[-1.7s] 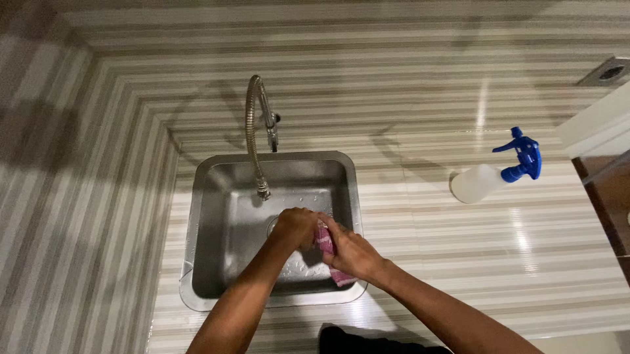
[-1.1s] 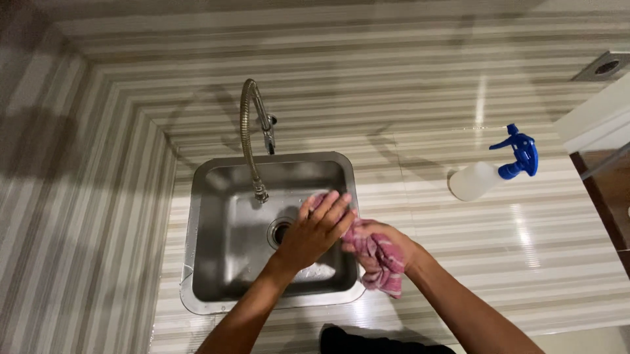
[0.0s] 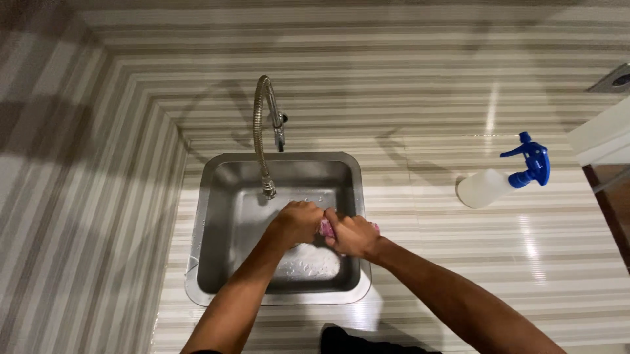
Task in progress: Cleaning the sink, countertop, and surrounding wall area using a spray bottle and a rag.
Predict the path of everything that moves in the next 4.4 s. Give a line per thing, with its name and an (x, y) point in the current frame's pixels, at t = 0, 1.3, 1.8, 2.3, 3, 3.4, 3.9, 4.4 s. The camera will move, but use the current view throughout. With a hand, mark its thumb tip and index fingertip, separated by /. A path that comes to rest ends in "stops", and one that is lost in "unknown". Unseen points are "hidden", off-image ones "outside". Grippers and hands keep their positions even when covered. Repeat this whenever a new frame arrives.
pink striped rag: (328, 229) (449, 254) (454, 258) (589, 351) (606, 321) (549, 284) (562, 273) outside
white spray bottle with blue trigger: (500, 183) (500, 183) (500, 183) (500, 183) (500, 183) (486, 187) outside outside
right hand: (329, 238)/(331, 216) (482, 215)/(462, 226) (517, 275)/(526, 246) outside/(590, 320) (627, 329)/(620, 303) (538, 302)/(571, 277) (550, 275)/(581, 255) outside

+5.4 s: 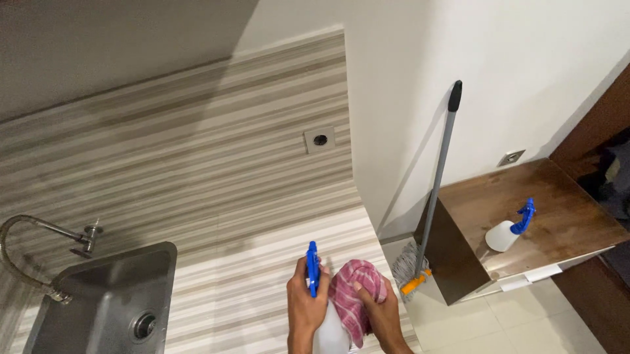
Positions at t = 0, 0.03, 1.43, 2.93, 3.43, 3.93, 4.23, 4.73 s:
pink striped rag: (356, 295) (357, 295) (355, 305) (391, 293) (369, 292) (292, 227) (182, 147) (252, 95)
white spray bottle with blue trigger: (324, 310) (324, 310) (305, 302) hidden (265, 306) hidden hidden hidden
left hand: (326, 267)/(319, 262) (328, 267)/(321, 262) (312, 257)/(306, 242) unknown
right hand: (357, 284)/(367, 274) (358, 285)/(368, 275) (348, 297)/(361, 278) (401, 292)/(411, 279) (378, 310)/(382, 276) (377, 182)/(373, 136) (332, 95)/(289, 24) (309, 70)/(265, 18)

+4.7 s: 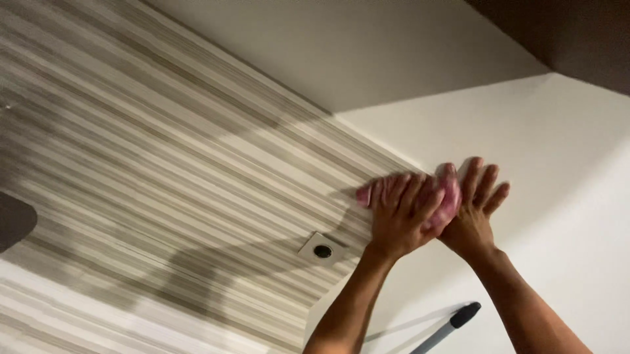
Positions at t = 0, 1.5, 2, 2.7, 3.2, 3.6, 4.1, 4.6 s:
pink striped rag: (411, 197) (386, 180) (393, 176) (355, 215) (360, 224) (366, 245) (275, 192) (285, 190)
left hand: (441, 218)/(433, 190) (365, 171)/(333, 150) (421, 197)/(412, 168) (372, 227)/(373, 205) (378, 245)/(387, 229) (378, 267)/(390, 250) (289, 191)/(257, 183) (306, 199)/(273, 184)
right hand: (422, 214)/(455, 164) (411, 231)/(450, 167) (411, 239)/(444, 167) (415, 229)/(432, 168) (419, 198)/(431, 165) (382, 189)/(402, 160) (382, 194)/(400, 165) (371, 181)/(389, 150)

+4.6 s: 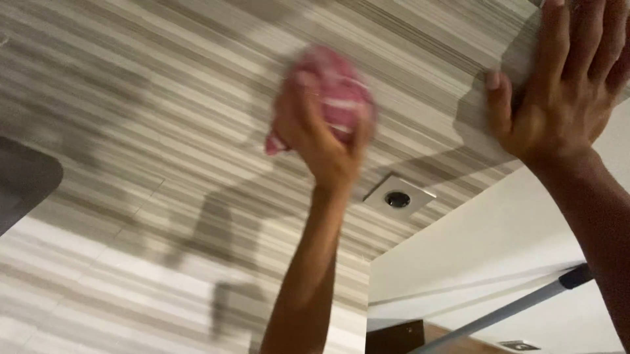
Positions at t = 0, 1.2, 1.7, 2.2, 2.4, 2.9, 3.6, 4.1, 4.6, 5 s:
pink striped rag: (323, 102) (364, 209) (310, 168) (379, 229) (391, 236) (363, 221) (354, 214) (330, 174) (284, 198) (321, 212)
left hand: (359, 117)/(301, 92) (394, 217)/(371, 197) (328, 164)/(280, 161) (400, 226)/(352, 225) (416, 245)/(395, 230) (380, 216)/(358, 206) (372, 213)/(331, 207) (358, 177)/(320, 158) (303, 190)/(265, 196) (330, 212)/(293, 206)
right hand: (492, 76)/outside (466, 86)/(529, 6) (455, 74)/(519, 18) (437, 112)/(520, 50) (430, 117)/(506, 59) (430, 108)/(508, 52) (432, 115)/(514, 58) (396, 173)/(407, 102) (391, 176)/(373, 121) (393, 172)/(375, 121)

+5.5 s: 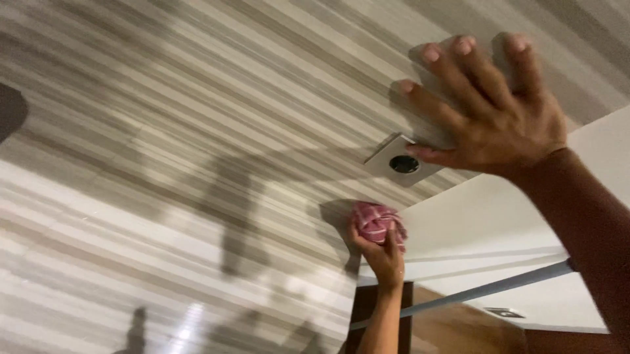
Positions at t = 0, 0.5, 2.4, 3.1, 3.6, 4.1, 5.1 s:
pink striped rag: (378, 224) (255, 161) hidden outside outside outside outside
left hand: (388, 227)/(345, 220) (259, 156)/(225, 152) unknown
right hand: (418, 154)/(406, 81) (439, 156)/(430, 90) unknown

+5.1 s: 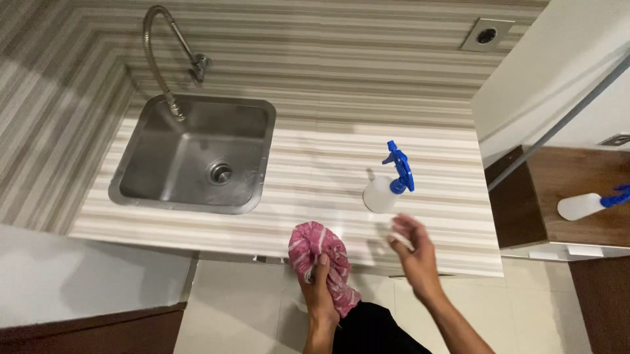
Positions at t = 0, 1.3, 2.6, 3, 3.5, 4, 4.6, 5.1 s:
pink striped rag: (322, 264) (149, 265) (126, 254) (124, 256) (129, 257) (112, 231) (121, 195) (125, 195)
white spray bottle with blue trigger: (389, 188) (268, 220) (252, 204) (250, 221) (258, 216) (240, 190) (266, 209) (274, 212)
left hand: (323, 258)/(310, 246) (137, 254)/(146, 252) (111, 244)/(123, 246) (106, 249)/(121, 245) (110, 252)/(126, 245) (109, 221)/(91, 229) (140, 189)/(115, 178) (144, 196)/(119, 178)
right hand: (387, 242)/(391, 221) (208, 200)/(209, 206) (190, 160)/(204, 175) (177, 196)/(198, 198) (184, 197)/(212, 199) (194, 176)/(197, 160) (215, 199)/(229, 178) (224, 199)/(237, 185)

